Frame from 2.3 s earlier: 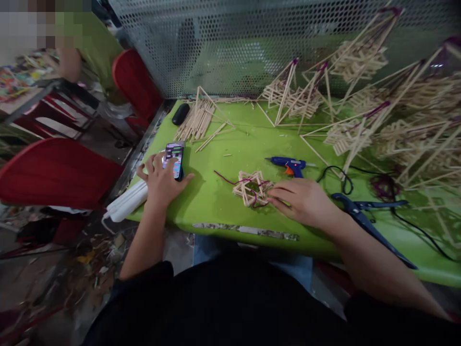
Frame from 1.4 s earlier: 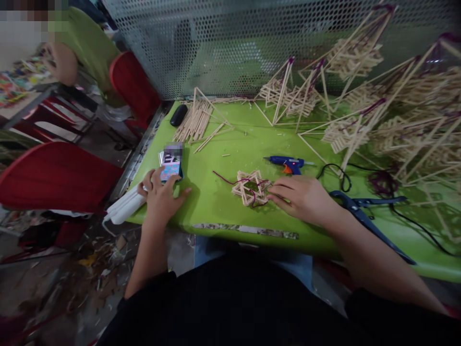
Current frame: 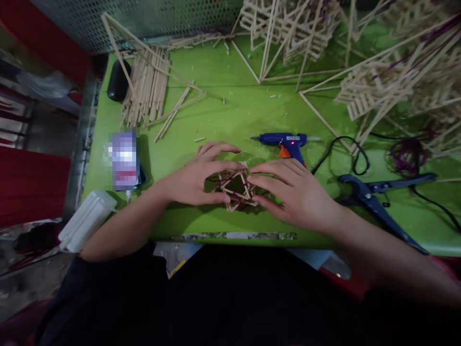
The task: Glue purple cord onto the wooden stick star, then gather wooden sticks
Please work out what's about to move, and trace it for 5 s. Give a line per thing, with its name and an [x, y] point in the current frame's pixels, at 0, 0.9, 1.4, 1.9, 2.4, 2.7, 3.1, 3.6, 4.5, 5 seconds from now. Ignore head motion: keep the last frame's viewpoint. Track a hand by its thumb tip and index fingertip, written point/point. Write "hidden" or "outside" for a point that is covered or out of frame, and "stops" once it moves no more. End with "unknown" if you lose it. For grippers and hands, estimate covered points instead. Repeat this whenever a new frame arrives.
blue hot glue gun: [287, 141] [287, 141] [286, 142] [288, 139] [320, 114] [294, 128] [304, 117] [298, 127] [307, 121] [316, 113]
left hand: [231, 204]/[246, 170] [233, 196]/[245, 173] [226, 193]/[240, 153] [190, 148]/[204, 146] [170, 131]/[175, 132] [175, 130]/[176, 131] [178, 133]/[178, 129] [182, 136]/[181, 131] [173, 135]/[168, 129] [171, 138]/[171, 131]
right hand: [255, 195]/[245, 184] [281, 169]/[277, 163] [286, 152]/[301, 157] [288, 149]/[308, 166] [319, 134]/[331, 156] [294, 140]/[301, 152] [310, 133]/[310, 149] [298, 135]/[310, 153] [301, 133]/[313, 134] [308, 129]/[320, 124]

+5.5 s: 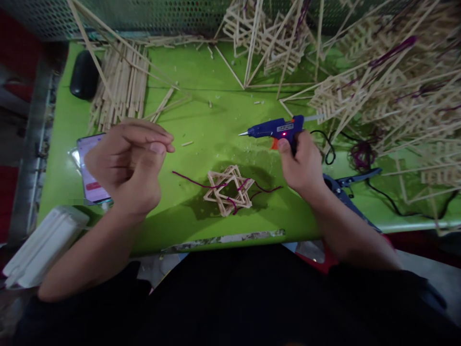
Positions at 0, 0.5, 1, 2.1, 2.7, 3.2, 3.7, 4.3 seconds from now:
blue hot glue gun: [282, 129] [268, 124] [305, 104] [263, 125] [264, 132] [273, 150] [311, 139] [305, 132]
left hand: [169, 147]/[167, 139] [172, 148]/[169, 139] [189, 155]/[187, 151] [185, 145]/[188, 149] [180, 146]/[182, 147] [176, 147]/[176, 148] [175, 149]/[177, 150] [204, 168]/[207, 169]
right hand: [279, 139]/[283, 139] [270, 138]/[276, 137] [300, 117]/[293, 124] [265, 134]/[269, 145] [264, 143]/[271, 147] [274, 159]/[284, 168] [322, 131]/[318, 162] [298, 151]/[301, 148]

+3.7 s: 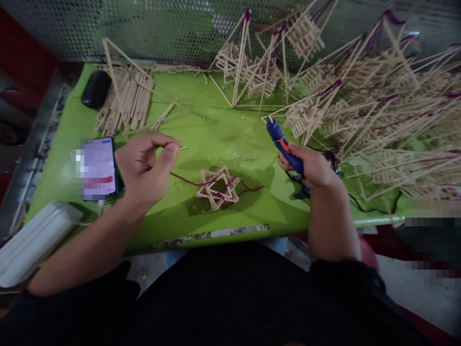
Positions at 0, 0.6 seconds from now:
blue hot glue gun: [284, 144] [277, 137]
left hand: [179, 145]/[179, 147] [200, 164]/[202, 165]
right hand: [290, 137]/[291, 163] [272, 151]/[276, 150]

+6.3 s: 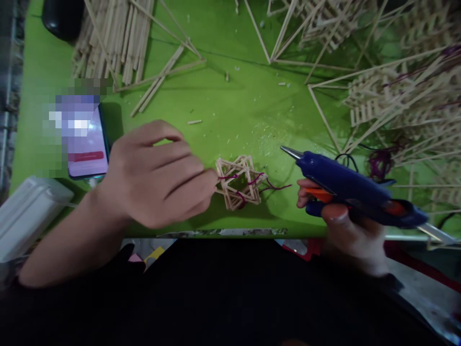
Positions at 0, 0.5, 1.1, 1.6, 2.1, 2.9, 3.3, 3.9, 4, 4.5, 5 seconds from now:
blue hot glue gun: hidden [320, 197] [314, 197] [315, 201] [303, 205] [285, 201] [282, 197] stops
purple cord piece: [222, 179] [222, 179] [214, 174] [214, 164] [221, 156] [221, 166] stops
left hand: [208, 181]/[199, 184] [204, 173]/[231, 147] [196, 167]/[214, 158] [208, 153]/[216, 147] [206, 138]/[215, 137] [219, 160]/[224, 159] [220, 161]/[223, 159] [216, 159]/[226, 155] [214, 157]/[227, 154] stops

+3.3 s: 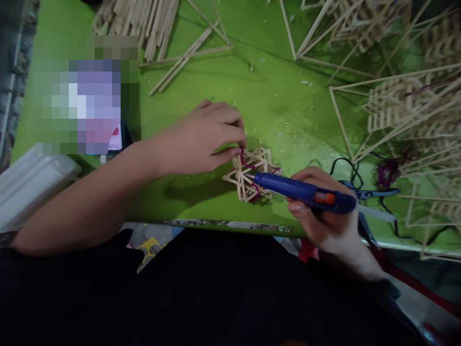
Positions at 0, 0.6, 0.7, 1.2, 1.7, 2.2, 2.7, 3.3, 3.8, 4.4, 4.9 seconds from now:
blue hot glue gun: [303, 191] [303, 189] [303, 189] [300, 188] [302, 190] [304, 194] [302, 196] [310, 198] [327, 203] [395, 205] [356, 206]
left hand: [240, 150]/[240, 150] [238, 147]/[245, 146] [235, 145]/[245, 145] [233, 145]/[245, 144] [232, 146]/[243, 143] [232, 145]/[243, 142] [232, 144]/[244, 143] [235, 145]/[242, 143] [234, 143]/[241, 142] [231, 143]/[242, 142] [230, 138]/[239, 138]
right hand: [283, 202]/[291, 204] [278, 200]/[291, 202] [278, 200]/[291, 201] [277, 202]/[290, 201] [278, 204]/[294, 205] [277, 209]/[298, 209] [277, 209]/[295, 210] [282, 210]/[296, 209] [296, 216]/[299, 209] [348, 219]/[349, 189] [322, 219]/[333, 213]

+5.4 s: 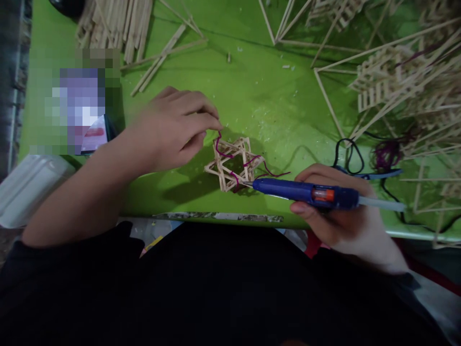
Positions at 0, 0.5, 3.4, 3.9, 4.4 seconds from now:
blue hot glue gun: [307, 192] [327, 186] hidden [312, 190] [314, 189]
left hand: [206, 135]/[221, 129] [212, 163]/[225, 162] [215, 174]/[227, 166] stops
right hand: [279, 210]/[294, 202] [292, 205]/[309, 199] unknown

